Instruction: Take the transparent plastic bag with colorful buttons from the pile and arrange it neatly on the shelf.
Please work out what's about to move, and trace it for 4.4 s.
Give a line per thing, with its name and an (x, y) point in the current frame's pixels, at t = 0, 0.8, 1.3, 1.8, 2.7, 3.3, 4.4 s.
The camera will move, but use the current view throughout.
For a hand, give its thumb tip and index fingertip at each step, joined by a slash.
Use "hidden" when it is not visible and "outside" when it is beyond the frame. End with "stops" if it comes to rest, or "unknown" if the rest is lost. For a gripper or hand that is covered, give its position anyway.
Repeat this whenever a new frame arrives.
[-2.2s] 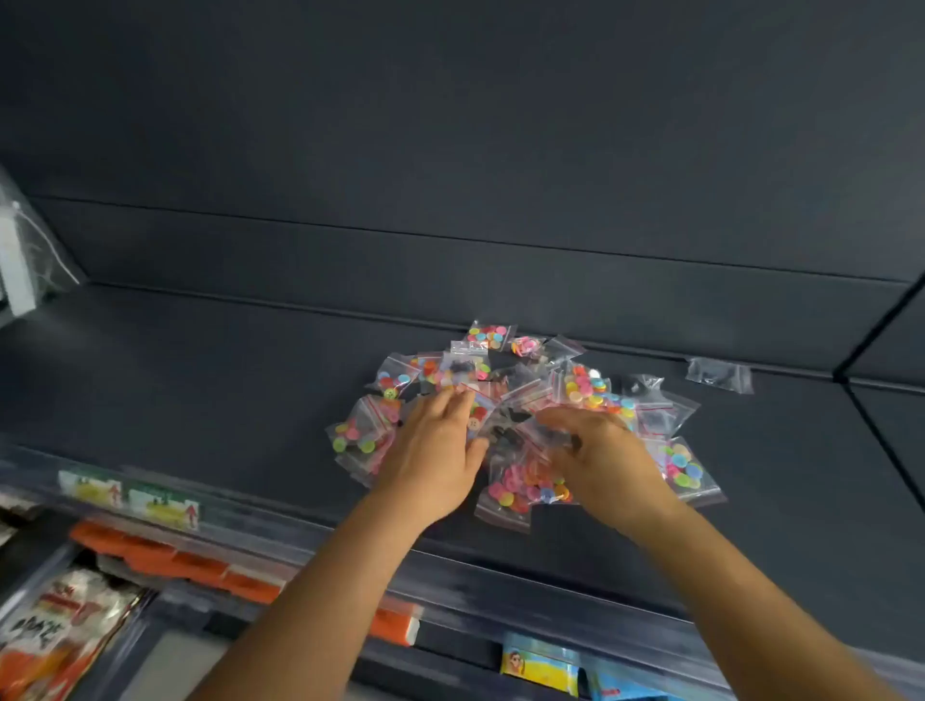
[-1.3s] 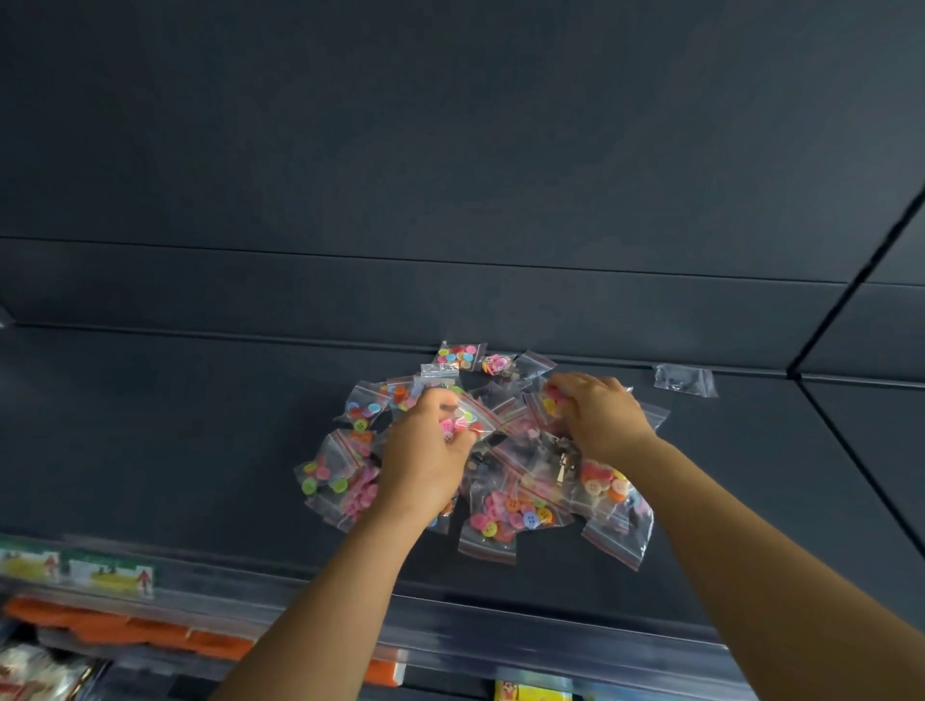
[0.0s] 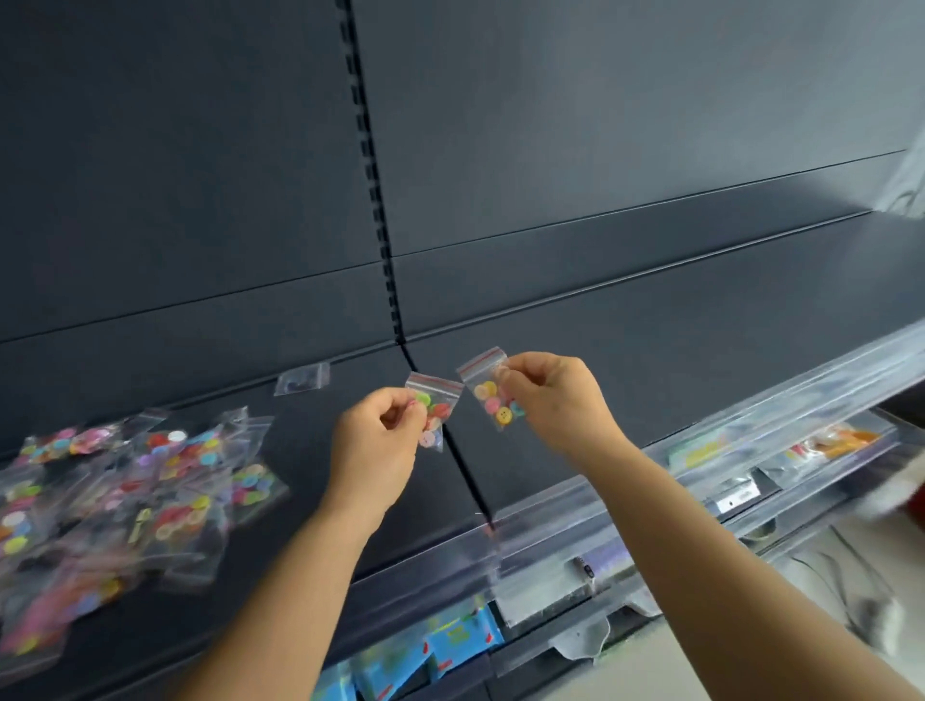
clear bag of colorful buttons: (431, 406) (479, 339) stops
clear bag of colorful buttons: (493, 390) (531, 327) (512, 334) (517, 322) stops
left hand: (416, 403)/(432, 405) (470, 334)/(459, 325) (469, 337)/(469, 339) (503, 345)/(484, 322) (422, 401)/(396, 369) (124, 560)/(84, 505) (112, 479)/(124, 488)
right hand: (503, 370)/(491, 388) (546, 320)/(534, 316) (525, 326)/(518, 324) (519, 341)/(506, 316) (440, 396)/(421, 361) (160, 536)/(157, 483) (126, 467)/(155, 486)

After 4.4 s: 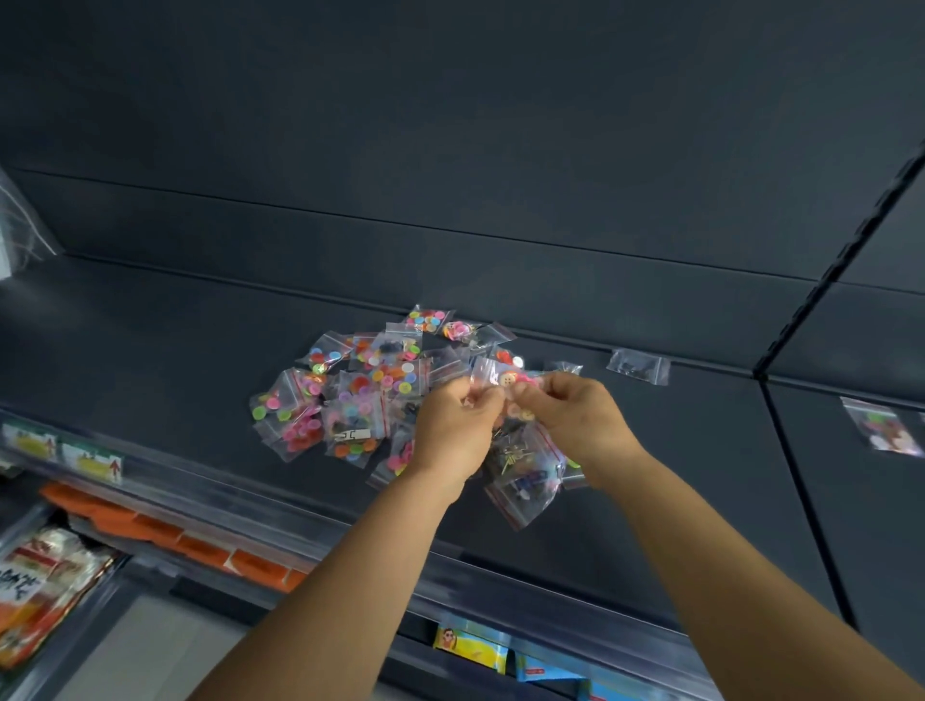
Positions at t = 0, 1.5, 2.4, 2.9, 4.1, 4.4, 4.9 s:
clear bag of colorful buttons: (484, 376) (629, 409) outside outside outside stops
clear bag of colorful buttons: (520, 386) (692, 422) outside outside outside outside outside
left hand: (498, 384)/(502, 396) (622, 422)/(639, 411) outside outside outside outside (698, 514)/(675, 445)
right hand: (514, 381)/(524, 408) (737, 422)/(724, 429) outside outside outside outside (737, 517)/(724, 444)

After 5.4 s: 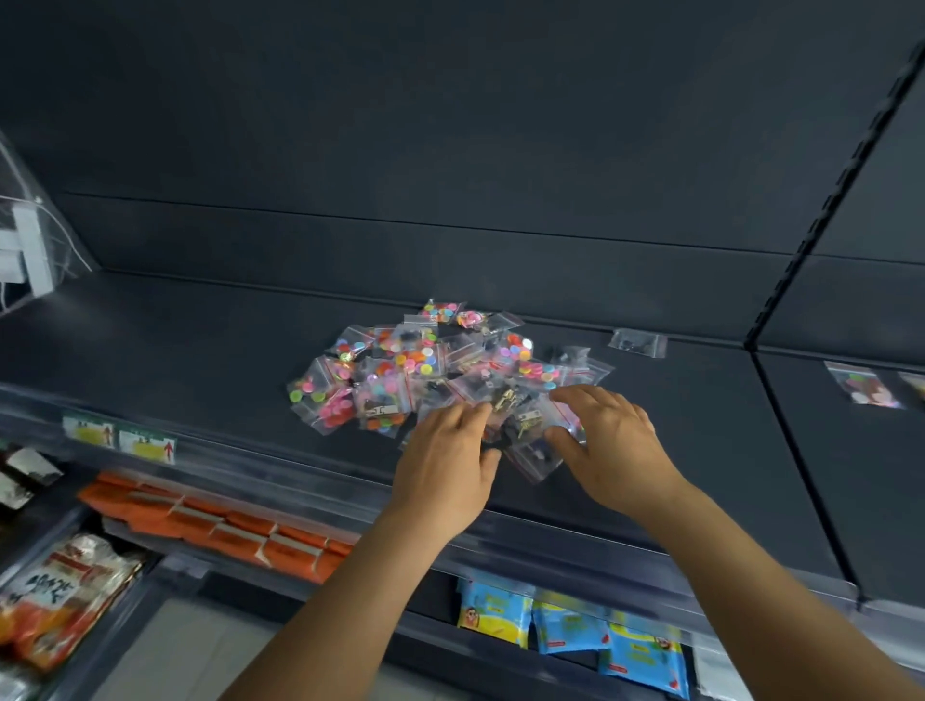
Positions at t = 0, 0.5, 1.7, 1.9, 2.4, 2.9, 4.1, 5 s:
clear bag of colorful buttons: hidden hidden (472, 356) (499, 359) (696, 430) outside (877, 445) (860, 434)
clear bag of mostly pink buttons: hidden (529, 362) (505, 361) (529, 351) (771, 456) outside outside outside
left hand: (498, 439)/(488, 388) (449, 369)/(449, 333) (451, 346)/(447, 354) (473, 351)/(472, 357) (691, 418)/(694, 422) outside outside (921, 458)/outside
right hand: (546, 424)/(548, 385) (546, 384)/(530, 360) (541, 355)/(530, 364) (571, 349)/(564, 357) (806, 437)/(791, 433) outside outside outside

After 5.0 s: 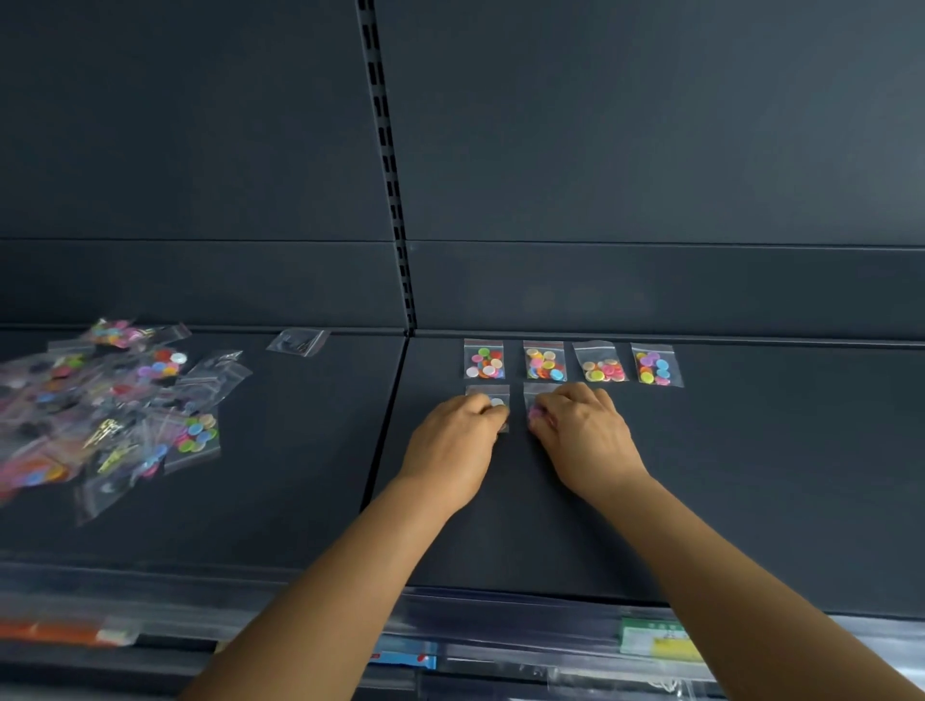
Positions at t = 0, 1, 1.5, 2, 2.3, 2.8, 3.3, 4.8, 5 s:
left hand: (484, 427)/(501, 409) (149, 501)/(137, 434) outside outside outside outside outside outside outside
right hand: (535, 407)/(536, 402) (178, 497)/(200, 420) (26, 475)/(55, 420) (4, 419)/(19, 386) outside (12, 437)/(21, 424) outside outside outside

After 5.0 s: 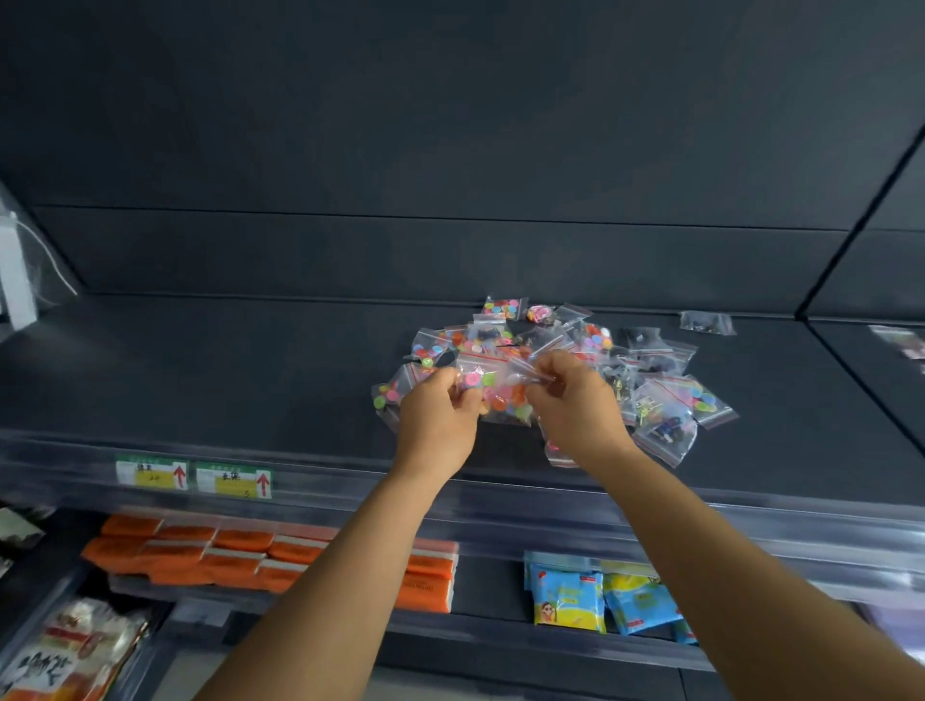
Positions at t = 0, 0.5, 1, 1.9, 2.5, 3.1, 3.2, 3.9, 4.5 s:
clear bag of colorful buttons: (478, 379) (692, 392) outside outside outside outside outside outside outside
clear bag of colorful buttons: (515, 393) (739, 406) outside outside outside outside outside outside outside
left hand: (468, 384)/(457, 407) (675, 396)/(668, 408) outside outside outside outside outside outside outside
right hand: (528, 384)/(527, 378) (746, 390)/(746, 397) outside outside outside outside outside outside outside

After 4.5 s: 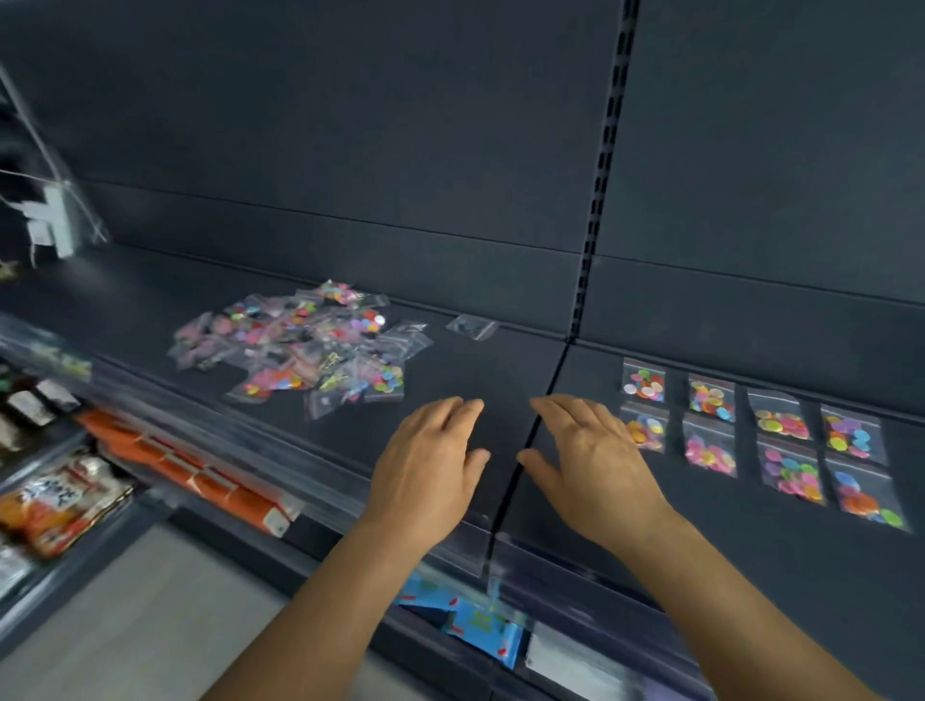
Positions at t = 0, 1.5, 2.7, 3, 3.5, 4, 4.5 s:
clear bag of colorful buttons: hidden (345, 295) (345, 295) (335, 300) (330, 308) (302, 280) (296, 288)
left hand: (490, 439)/(481, 380) (285, 319)/(296, 316) (294, 291)/(294, 291) (286, 290)/(291, 287) (282, 296)/(284, 288) (274, 290)/(284, 287) (292, 278)/(298, 297)
right hand: (517, 444)/(531, 385) (310, 322)/(315, 320) (307, 293)/(308, 298) (340, 305)/(333, 305) (328, 312)/(318, 303) (314, 280)/(307, 277) (316, 299)/(294, 294)

